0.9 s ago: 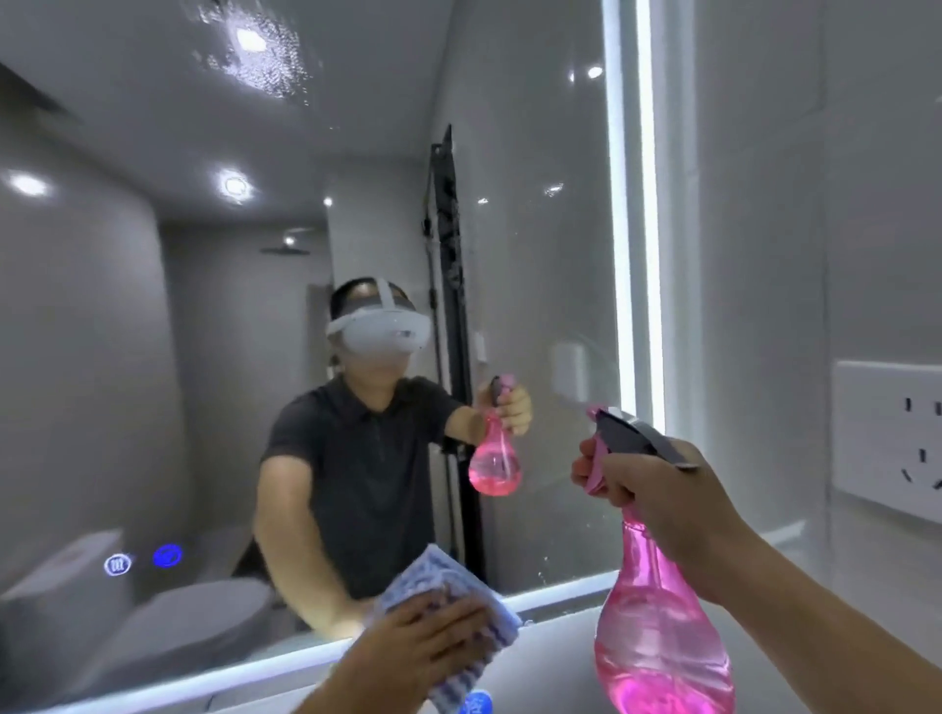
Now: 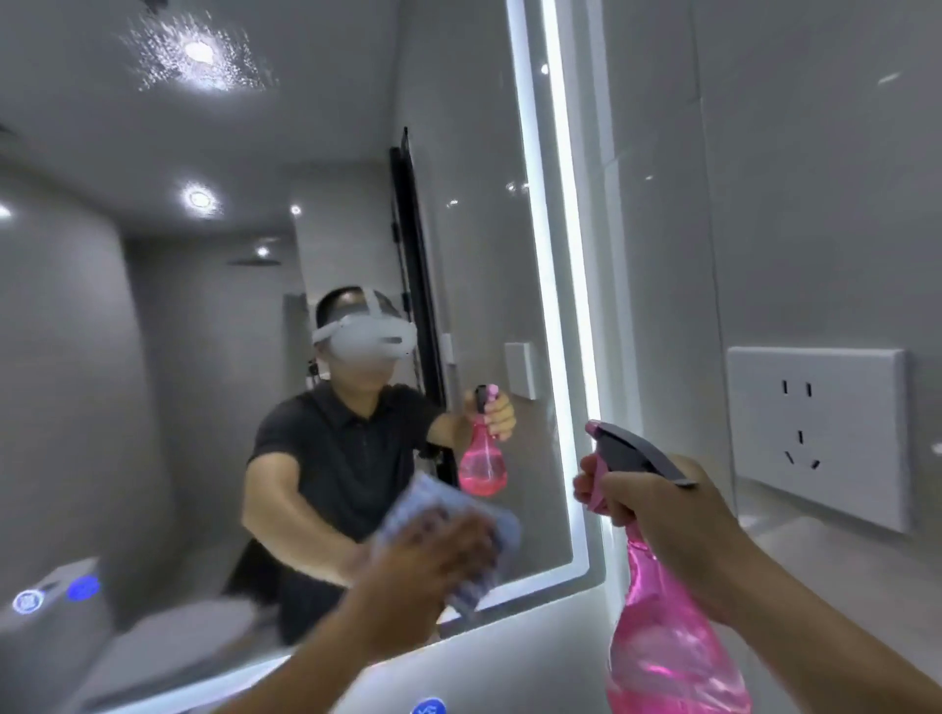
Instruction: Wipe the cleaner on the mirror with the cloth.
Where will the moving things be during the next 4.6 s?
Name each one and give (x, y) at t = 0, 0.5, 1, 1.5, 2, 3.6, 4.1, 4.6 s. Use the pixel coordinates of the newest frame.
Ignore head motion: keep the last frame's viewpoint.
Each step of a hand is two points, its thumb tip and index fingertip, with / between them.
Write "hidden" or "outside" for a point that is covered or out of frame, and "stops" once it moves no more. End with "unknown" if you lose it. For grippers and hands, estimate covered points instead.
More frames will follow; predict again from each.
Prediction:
pink spray bottle: (662, 604) (696, 603) outside outside outside hidden hidden outside
blue and white striped cloth: (449, 540) (549, 380) outside outside outside outside outside outside
left hand: (447, 591)/(499, 558) (563, 403)/(590, 353) outside outside outside outside unknown
right hand: (595, 503)/(580, 497) (640, 512)/(648, 527) outside/(477, 707) outside outside unknown

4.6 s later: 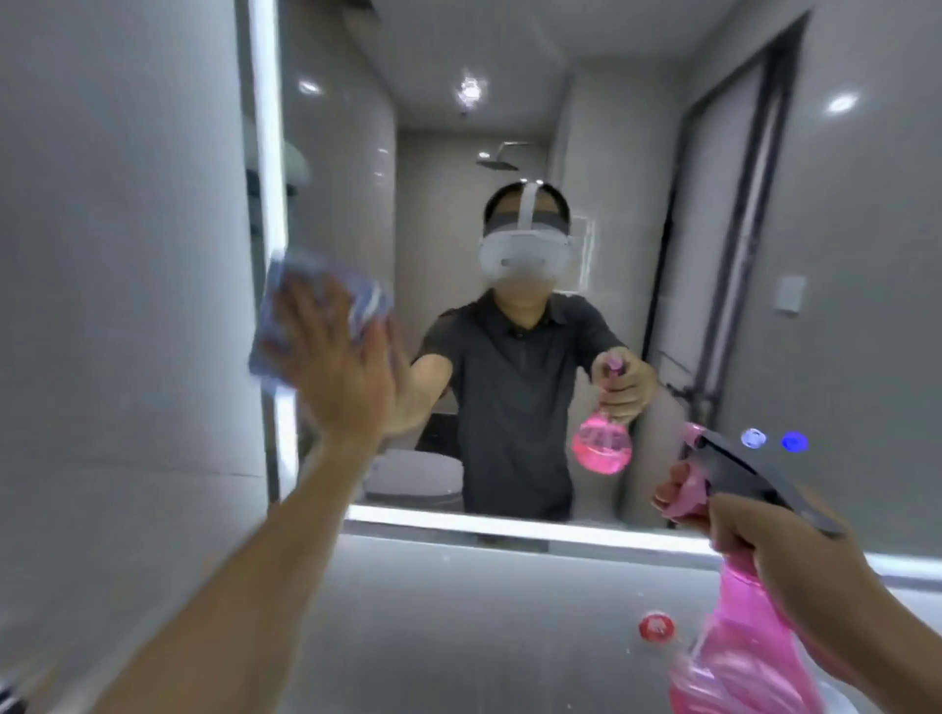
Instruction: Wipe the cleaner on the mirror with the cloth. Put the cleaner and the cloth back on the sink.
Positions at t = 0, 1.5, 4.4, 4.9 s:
pink spray bottle: (742, 604) outside outside outside
blue and white striped cloth: (319, 321) (515, 219) outside outside
left hand: (380, 318)/(347, 275) (571, 215)/(519, 174) outside outside
right hand: (732, 501)/(782, 538) outside outside outside

